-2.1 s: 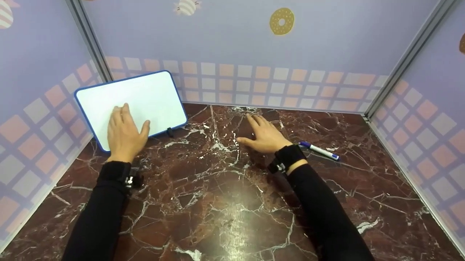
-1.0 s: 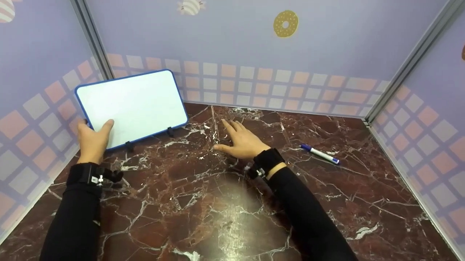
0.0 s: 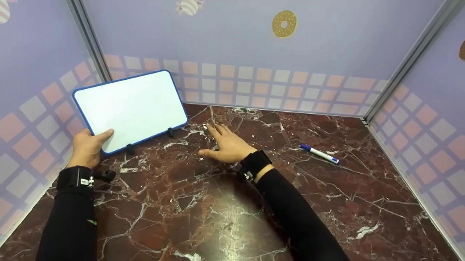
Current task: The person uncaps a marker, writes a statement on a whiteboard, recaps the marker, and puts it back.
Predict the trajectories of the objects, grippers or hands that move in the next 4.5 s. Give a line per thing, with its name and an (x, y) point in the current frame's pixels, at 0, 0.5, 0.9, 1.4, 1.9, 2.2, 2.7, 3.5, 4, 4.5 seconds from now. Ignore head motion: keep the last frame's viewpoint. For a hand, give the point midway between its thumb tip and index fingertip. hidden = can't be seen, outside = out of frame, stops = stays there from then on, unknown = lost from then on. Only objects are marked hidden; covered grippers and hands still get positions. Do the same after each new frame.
blue-framed whiteboard: (132, 112) (135, 114) (147, 117) (167, 120) (187, 121) (200, 123) (219, 126) (238, 128) (248, 130) (256, 131)
left hand: (109, 130) (111, 130) (122, 129) (140, 130) (159, 130) (170, 130) (189, 132) (207, 134) (217, 135) (224, 137)
right hand: (201, 134) (198, 137) (204, 136) (213, 132) (229, 127) (239, 123) (256, 117) (274, 118) (279, 122) (280, 132)

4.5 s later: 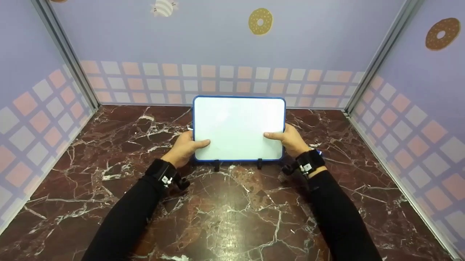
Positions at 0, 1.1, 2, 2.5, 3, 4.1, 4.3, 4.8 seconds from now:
white marker with blue end: (319, 153) (319, 153) (319, 153) (299, 145) (301, 144) (294, 120) (289, 118) (272, 121)
blue marker cap: (289, 142) (289, 142) (289, 142) (291, 142) (292, 139) (295, 100) (291, 99) (273, 102)
right hand: (262, 128) (265, 137) (293, 129) (296, 141) (299, 143) (296, 113) (292, 112) (276, 115)

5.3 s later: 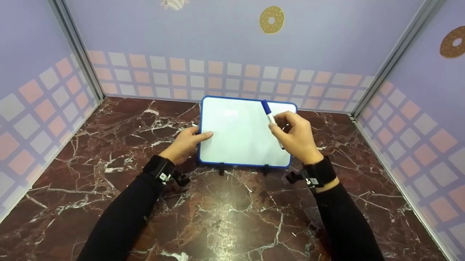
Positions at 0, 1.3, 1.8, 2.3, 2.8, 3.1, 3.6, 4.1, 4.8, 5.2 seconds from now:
white marker with blue end: (275, 127) (252, 141) (244, 147) (247, 147) (246, 146) (244, 146) (244, 147) (269, 134) (267, 130) (268, 130)
blue marker cap: (266, 107) (240, 125) (228, 134) (228, 136) (227, 138) (224, 137) (230, 141) (210, 130) (183, 115) (174, 116)
left hand: (209, 130) (225, 122) (235, 135) (234, 139) (231, 140) stops
right hand: (269, 120) (246, 137) (239, 146) (241, 146) (237, 147) (236, 148) (236, 149) (259, 136) (260, 132) (260, 132)

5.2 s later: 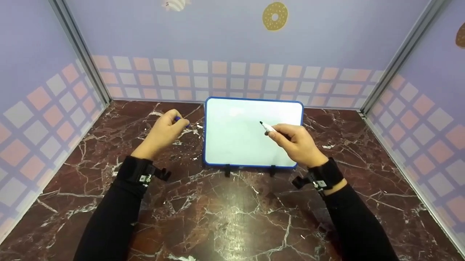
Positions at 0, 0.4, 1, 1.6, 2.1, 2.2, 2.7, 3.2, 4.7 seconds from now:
white marker with blue end: (273, 130) (273, 131) (273, 131) (269, 133) (264, 138) (263, 139) (259, 144) (256, 148) (253, 154)
blue marker cap: (178, 119) (176, 129) (172, 137) (170, 142) (170, 144) stops
left hand: (182, 121) (178, 129) (173, 137) (168, 142) (168, 144) (168, 144) (175, 124) (211, 128) (238, 151)
right hand: (265, 133) (266, 133) (265, 133) (262, 135) (257, 141) (256, 141) (252, 146) (249, 150) (243, 156)

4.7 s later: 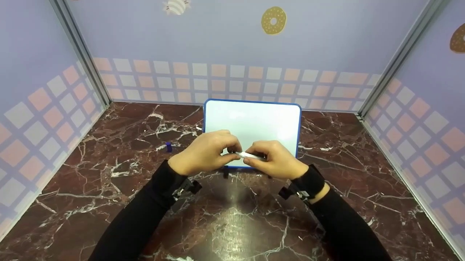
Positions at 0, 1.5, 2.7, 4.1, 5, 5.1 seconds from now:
white marker with blue end: (251, 156) (250, 141) (262, 146) (266, 147) stops
left hand: (237, 153) (227, 140) (237, 147) (241, 149) (226, 123) (220, 120)
right hand: (242, 158) (251, 140) (249, 145) (249, 146) (253, 143) (253, 143)

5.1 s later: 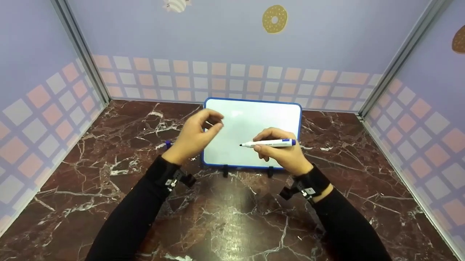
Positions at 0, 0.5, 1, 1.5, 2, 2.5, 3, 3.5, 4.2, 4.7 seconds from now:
white marker with blue end: (268, 144) (267, 143) (268, 141) (268, 140) (273, 136) (261, 131) (252, 127) (245, 125) stops
left hand: (220, 119) (199, 112) (210, 124) (211, 124) (217, 126) stops
right hand: (253, 143) (252, 142) (252, 139) (253, 138) (257, 134) (247, 128) (238, 124) (232, 122) stops

